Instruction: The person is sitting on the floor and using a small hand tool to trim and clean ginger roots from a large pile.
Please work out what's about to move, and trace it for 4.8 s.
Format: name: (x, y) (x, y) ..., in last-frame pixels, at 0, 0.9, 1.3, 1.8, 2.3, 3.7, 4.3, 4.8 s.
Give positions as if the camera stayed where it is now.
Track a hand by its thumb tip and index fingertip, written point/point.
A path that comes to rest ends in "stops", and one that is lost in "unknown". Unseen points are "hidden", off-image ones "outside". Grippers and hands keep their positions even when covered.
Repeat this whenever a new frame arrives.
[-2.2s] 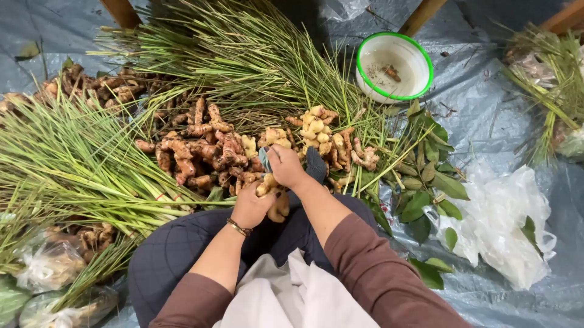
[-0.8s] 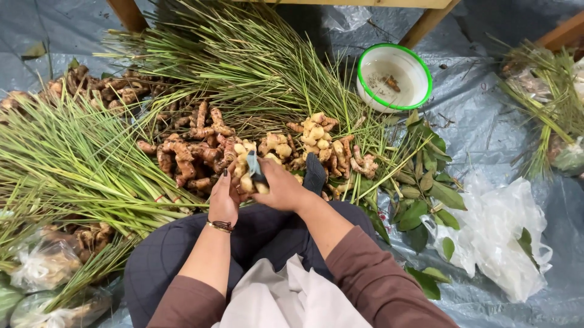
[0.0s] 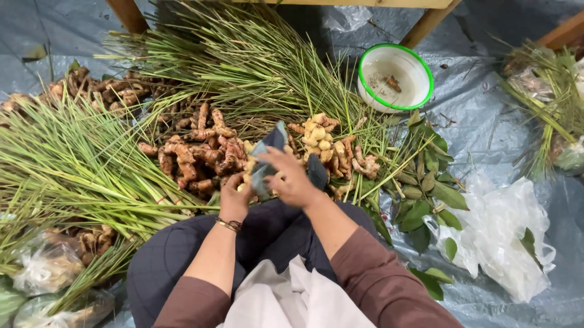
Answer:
blue-gray cloth: (269, 155) (286, 148) (309, 144) (242, 193) (275, 166) (254, 171) (291, 153) (287, 154)
large pale ginger root: (250, 170) (267, 171) (260, 165) (229, 156) (254, 159) (250, 180) (242, 175) (241, 175)
left hand: (253, 181)/(249, 175) (259, 185)/(256, 177) (246, 172)/(258, 176) (218, 160)/(238, 161) (243, 168)/(236, 155) (241, 169)/(250, 171) (216, 168)/(222, 165) (234, 169)/(227, 162)
right hand: (270, 174)/(256, 156) (284, 141)/(285, 154) (328, 130)/(317, 128) (244, 208)/(231, 192) (253, 180)/(257, 171) (254, 175)/(250, 152) (272, 165)/(275, 151) (283, 175)/(282, 161)

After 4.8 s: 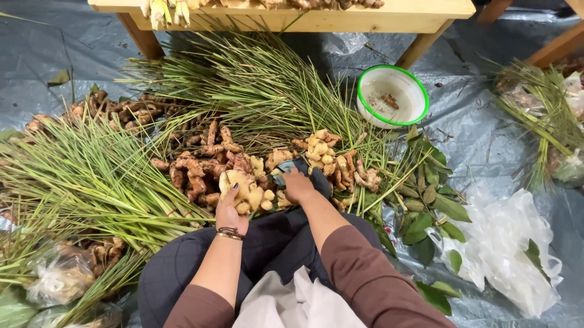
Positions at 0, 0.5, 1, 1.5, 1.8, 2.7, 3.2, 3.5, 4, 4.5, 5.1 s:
blue-gray cloth: (288, 170) (253, 199) (275, 171) (280, 165) (300, 153) (318, 153) (294, 161) (285, 161) (242, 217) (296, 166) (258, 218)
large pale ginger root: (245, 191) (253, 176) (269, 202) (273, 208) (274, 184) (276, 190) (281, 193) (266, 185) (237, 168) (272, 178) (254, 187)
left hand: (238, 185)/(232, 180) (245, 192)/(246, 187) (255, 184)/(269, 196) (271, 199)/(275, 196) (257, 191)/(267, 197) (260, 194)/(271, 217) (276, 203)/(276, 211) (253, 189)/(263, 192) (238, 179)/(253, 179) (259, 193)/(263, 195) (234, 185)/(245, 186)
right hand: (285, 191)/(284, 177) (253, 214)/(246, 188) (269, 175)/(270, 163) (277, 166)/(279, 178) (297, 147)/(292, 158) (329, 140)/(322, 149) (293, 150)/(289, 162) (281, 167)/(288, 151) (253, 226)/(234, 211) (272, 174)/(277, 165) (269, 222)/(249, 214)

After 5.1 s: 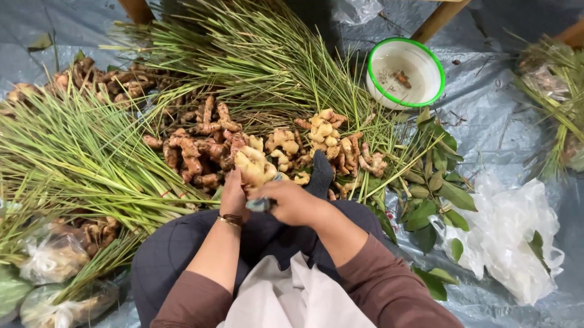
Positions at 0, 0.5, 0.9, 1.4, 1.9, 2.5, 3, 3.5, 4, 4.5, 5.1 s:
blue-gray cloth: (259, 202) (292, 138) (244, 188) (265, 157) (281, 146) (258, 191) (275, 177) (287, 165) (295, 168) (289, 175) (293, 145)
large pale ginger root: (255, 168) (260, 179) (223, 160) (244, 175) (256, 180) (223, 162) (241, 164) (251, 167) (253, 168) (248, 159) (265, 103)
left hand: (234, 165)/(245, 166) (238, 164)/(258, 173) (204, 163)/(217, 162) (236, 166)/(236, 165) (244, 164)/(248, 157) (213, 165)/(206, 170) (232, 162)/(234, 173) (237, 163)/(237, 162) (236, 166)/(230, 161) (222, 168)/(226, 163) (254, 156)/(259, 157)
right hand: (271, 206)/(249, 198) (291, 147)/(287, 126) (255, 197)/(239, 194) (266, 162)/(261, 164) (280, 152)/(280, 150) (269, 188)/(259, 181) (272, 182)/(261, 160) (280, 153)/(272, 154) (293, 142)/(288, 153) (281, 161)/(280, 161) (293, 119)/(300, 125)

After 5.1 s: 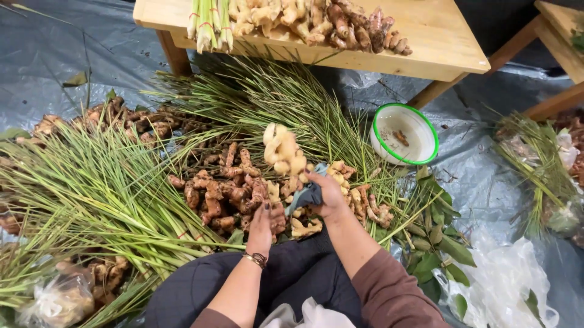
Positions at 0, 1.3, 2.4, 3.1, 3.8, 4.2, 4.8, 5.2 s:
blue-gray cloth: (307, 193) (276, 39) (301, 77) (381, 192) stops
large pale ginger root: (285, 154) (275, 3) (298, 18) hidden hidden hidden hidden hidden
left hand: (270, 203)/(271, 202) (287, 224)/(288, 220) (287, 224)/(289, 221) (281, 228)/(279, 228) (304, 202)/(300, 188) (344, 184)/(339, 162) (321, 192)/(314, 187) (332, 181)/(331, 163)
right hand: (308, 170)/(314, 175) (284, 12)/(282, 18) (300, 61)/(301, 58) (393, 197)/(404, 186) (400, 188)/(406, 192) (391, 187)/(395, 189) stops

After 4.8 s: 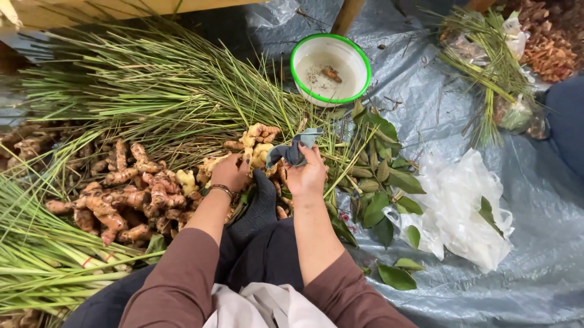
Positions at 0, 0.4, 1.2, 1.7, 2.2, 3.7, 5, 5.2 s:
blue-gray cloth: (292, 150) (294, 149) (236, 178) (177, 189) (171, 203) (187, 202) (218, 183) (162, 216)
small pale ginger root: (256, 143) (262, 147) (176, 208) hidden hidden hidden (175, 218) (167, 191)
left hand: (248, 163)/(242, 158) (257, 147)/(251, 128) (165, 195)/(178, 190) (183, 207)/(187, 198) (179, 211)/(193, 204) (166, 206)/(191, 197) (163, 197)/(183, 179) (179, 203)/(202, 184)
right hand: (302, 142)/(309, 144) (299, 142)/(307, 141) (241, 170)/(234, 162) (182, 199)/(191, 203) (171, 214)/(175, 204) (176, 219)/(167, 209) (226, 162)/(217, 161) (205, 186)/(198, 185)

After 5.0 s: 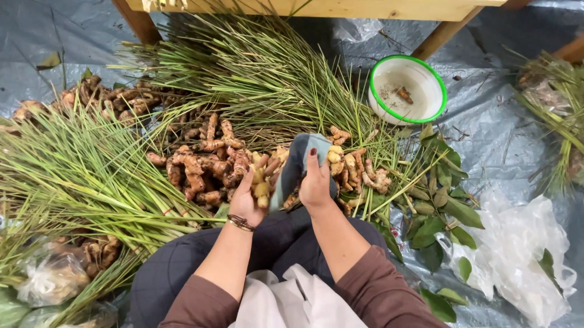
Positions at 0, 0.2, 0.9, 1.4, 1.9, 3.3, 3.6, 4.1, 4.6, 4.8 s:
blue-gray cloth: (299, 162) (246, 181) (268, 168) (294, 180) (282, 183) (278, 183) (289, 178) (236, 183) (242, 179) (263, 170)
small pale ginger root: (261, 183) (256, 160) (258, 184) (259, 201) (266, 201) (279, 205) (261, 188) (264, 192) (268, 196) (269, 197)
left hand: (248, 166)/(264, 156) (256, 175)/(276, 164) (268, 167)/(276, 173) (243, 184)/(265, 183) (256, 182)/(263, 182) (272, 191)/(277, 204) (249, 175)/(267, 174) (226, 173)/(250, 166) (250, 179)/(264, 181) (261, 187)/(273, 186)
right hand: (313, 145)/(300, 145) (286, 164)/(279, 162) (274, 174)/(276, 175) (303, 163)/(298, 162) (289, 175)/(289, 180) (286, 172)/(279, 175) (293, 160)/(287, 159) (259, 196)/(250, 191) (254, 193)/(257, 190) (275, 170)/(276, 171)

